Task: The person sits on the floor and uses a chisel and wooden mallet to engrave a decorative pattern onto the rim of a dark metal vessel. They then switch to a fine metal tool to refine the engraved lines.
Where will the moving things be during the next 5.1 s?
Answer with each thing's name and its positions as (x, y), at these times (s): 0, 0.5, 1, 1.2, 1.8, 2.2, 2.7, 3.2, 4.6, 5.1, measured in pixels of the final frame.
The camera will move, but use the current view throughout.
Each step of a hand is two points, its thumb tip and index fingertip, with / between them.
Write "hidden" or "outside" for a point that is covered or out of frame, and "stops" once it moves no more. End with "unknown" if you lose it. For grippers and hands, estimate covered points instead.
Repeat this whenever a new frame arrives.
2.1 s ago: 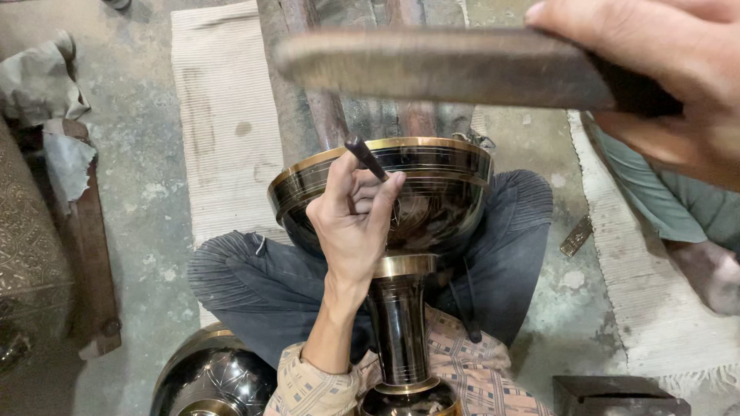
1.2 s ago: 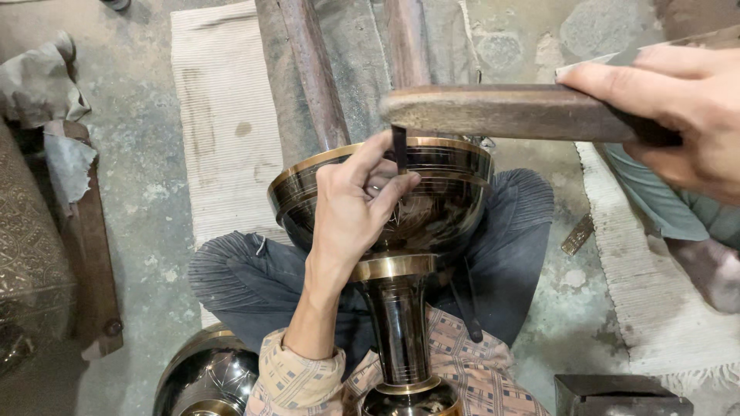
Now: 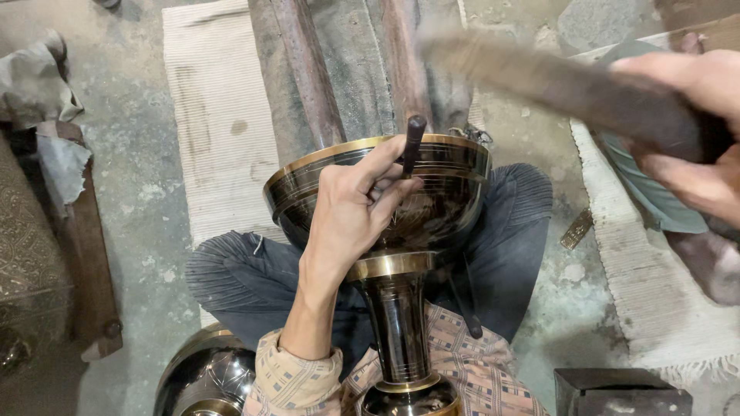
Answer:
dark metal chisel: (410, 151) (414, 157) (414, 159) (411, 163) (409, 168) (396, 179) (380, 174) (370, 184) (357, 171) (376, 170)
flat wooden mallet: (607, 102) (659, 73) (607, 101) (563, 135) (645, 86) (558, 146) (551, 159) (525, 128) (533, 130) (527, 105)
left hand: (416, 182)/(413, 131) (415, 189)/(414, 140) (418, 189)/(417, 139) (415, 188)/(413, 141) (412, 194)/(408, 151) (406, 191)/(390, 166) (394, 192)/(377, 158) (389, 192)/(371, 172) (388, 173)/(354, 162) (394, 173)/(367, 155)
right hand: (622, 156)/(607, 71) (625, 148)/(605, 77) (616, 155)/(606, 87) (631, 157)/(606, 97) (631, 154)/(627, 90) (623, 168)/(597, 99) (619, 180)/(562, 124) (587, 138)/(557, 69) (599, 132)/(538, 86) (579, 108)/(541, 52)

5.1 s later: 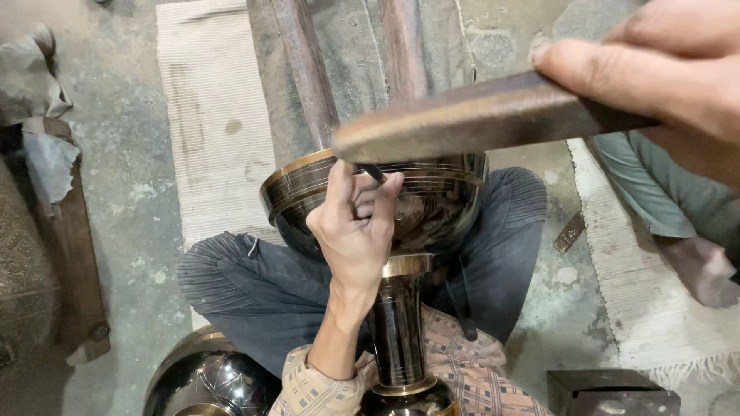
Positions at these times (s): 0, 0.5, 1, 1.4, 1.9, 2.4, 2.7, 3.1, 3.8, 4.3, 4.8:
dark metal chisel: (375, 173) (382, 152) (397, 151) (411, 148) (416, 153) (409, 157) (399, 166) (402, 161) hidden hidden (368, 169)
flat wooden mallet: (526, 111) (657, 43) (621, 55) (584, 98) (655, 76) (605, 95) (618, 78) (582, 110) (499, 150) (480, 173) (515, 132)
left hand: (392, 176)/(366, 158) (399, 175)/(380, 134) (407, 181)/(393, 132) (414, 182)/(407, 128) (418, 181)/(418, 129) (414, 186)/(411, 139) (406, 189)/(397, 150) (407, 189)/(403, 142) (392, 196)/(376, 192) (383, 209)/(368, 208) (394, 178)/(363, 150)
right hand: (577, 114)/(541, 59) (605, 112)/(602, 25) (609, 108)/(590, 23) (614, 144)/(587, 62) (624, 133)/(628, 70) (621, 151)/(607, 76) (607, 146)/(601, 77) (607, 150)/(609, 76) (564, 130)/(544, 67) (583, 178)/(501, 125) (580, 121)/(532, 93)

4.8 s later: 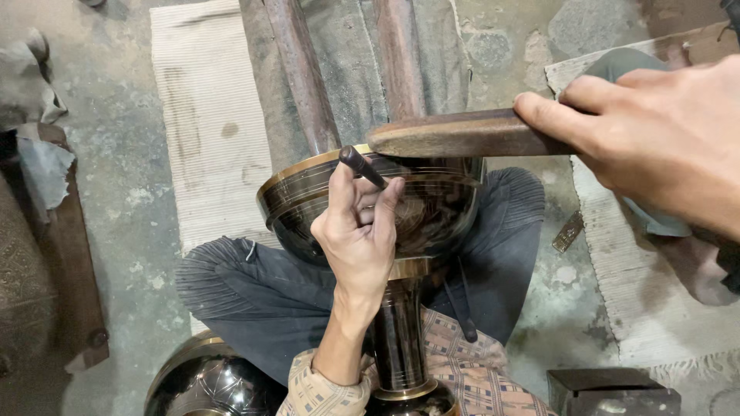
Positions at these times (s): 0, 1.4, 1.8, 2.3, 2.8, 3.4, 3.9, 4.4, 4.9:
dark metal chisel: (368, 171) (399, 155) (385, 165) (387, 168) (376, 191) (357, 259) (345, 302) (351, 317) (346, 174)
flat wooden mallet: (515, 133) (554, 93) (540, 121) (549, 80) (504, 95) (504, 168) (510, 148) (493, 141) (504, 194)
black and brass pedestal vessel: (398, 245) (398, 245) (398, 245) (398, 245) (398, 245) (398, 245) (389, 246) (382, 249) (378, 248)
left hand: (393, 180)/(363, 152) (411, 179)/(392, 135) (402, 187)/(380, 143) (397, 190)/(385, 153) (401, 196)/(382, 192) (396, 208)/(375, 204) (374, 305)/(357, 295) (381, 320)/(362, 312) (376, 185)/(341, 158)
right hand: (580, 122)/(532, 94) (587, 120)/(564, 54) (613, 144)/(573, 71) (589, 138)/(565, 68) (569, 120)/(541, 50) (609, 168)/(528, 118) (483, 178)/(494, 161) (468, 172)/(485, 146) (519, 210)/(519, 182)

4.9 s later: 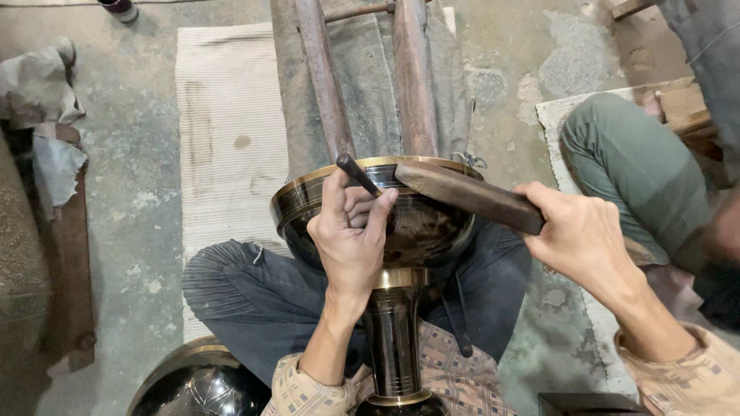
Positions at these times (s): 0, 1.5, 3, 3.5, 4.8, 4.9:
dark metal chisel: (363, 179) (404, 161) (424, 157) (419, 160) (357, 194) (352, 196)
flat wooden mallet: (503, 207) (541, 121) (539, 208) (550, 147) (455, 137) (428, 118)
left hand: (391, 190)/(359, 164) (411, 186)/(402, 139) (421, 189)/(433, 142) (416, 189)/(422, 144) (382, 198)/(361, 193) (383, 198)/(366, 195)
right hand: (517, 222)/(517, 196) (574, 142)/(555, 102) (547, 228)/(547, 187) (568, 167)/(560, 107) (520, 100)/(450, 76) (503, 98)/(441, 64)

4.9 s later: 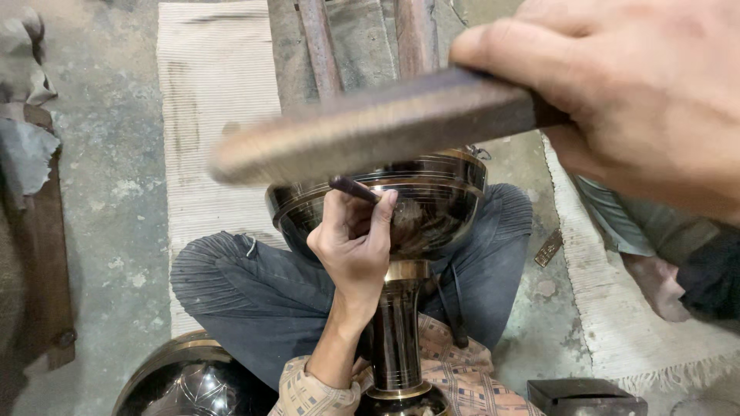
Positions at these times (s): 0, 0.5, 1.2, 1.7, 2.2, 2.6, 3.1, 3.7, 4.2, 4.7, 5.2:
dark metal chisel: (358, 191) (385, 171) (416, 171) (437, 178) (410, 171) (410, 160) (420, 164) (394, 178) (359, 208) hidden hidden
flat wooden mallet: (451, 112) (531, 100) (557, 139) (571, 171) (555, 164) (548, 179) (578, 129) (537, 123) (463, 136) (440, 194) (405, 237)
left hand: (390, 193)/(372, 189) (404, 190)/(382, 165) (422, 195)/(419, 152) (428, 206)/(437, 168) (410, 196)/(410, 155) (411, 194)/(411, 146) (415, 194)/(418, 149) (403, 196)/(394, 161) (387, 205)/(371, 199) (381, 223)/(366, 214) (391, 247)/(362, 234)
right hand: (530, 94)/(470, 56) (587, 111)/(538, 59) (606, 154)/(579, 105) (596, 192)/(584, 149) (593, 187)/(574, 143) (592, 197)/(561, 153) (588, 155)/(584, 101) (598, 140)/(550, 84) (538, 131)/(484, 69) (524, 164)/(454, 118) (467, 198)/(451, 155)

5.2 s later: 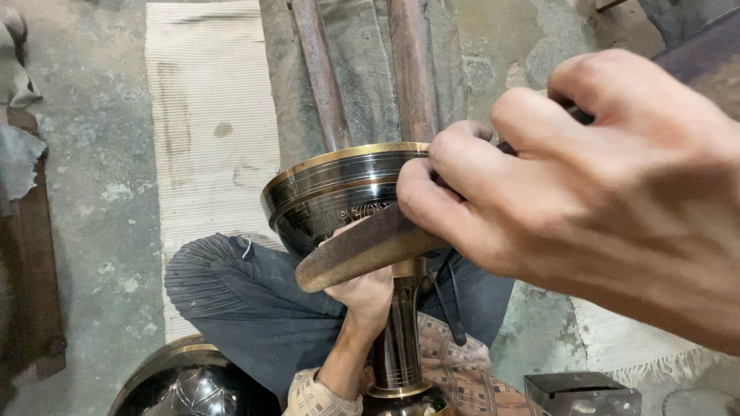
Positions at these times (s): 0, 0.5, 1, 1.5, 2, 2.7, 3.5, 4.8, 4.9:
dark metal chisel: hidden hidden (361, 182) (402, 164) (418, 177) (389, 188) (355, 205) (446, 186) (449, 194)
flat wooden mallet: (410, 228) (412, 242) (536, 142) (548, 173) (554, 159) (515, 137) (485, 137) (574, 208) (572, 230)
left hand: (388, 242)/(359, 230) (402, 247)/(385, 221) (382, 199)/(369, 180) (400, 199)/(403, 145) (416, 203)/(425, 159) (398, 200)/(390, 177) (386, 202)/(363, 189) (428, 213)/(450, 173) (431, 216)/(457, 183)
right hand: (472, 189)/(457, 145) (451, 196)/(457, 158) (560, 163)/(548, 112) (565, 197)/(550, 143) (577, 180)/(563, 123) (575, 152)/(519, 89) (541, 127)/(495, 97) (563, 220)/(582, 178) (554, 238)/(569, 208)

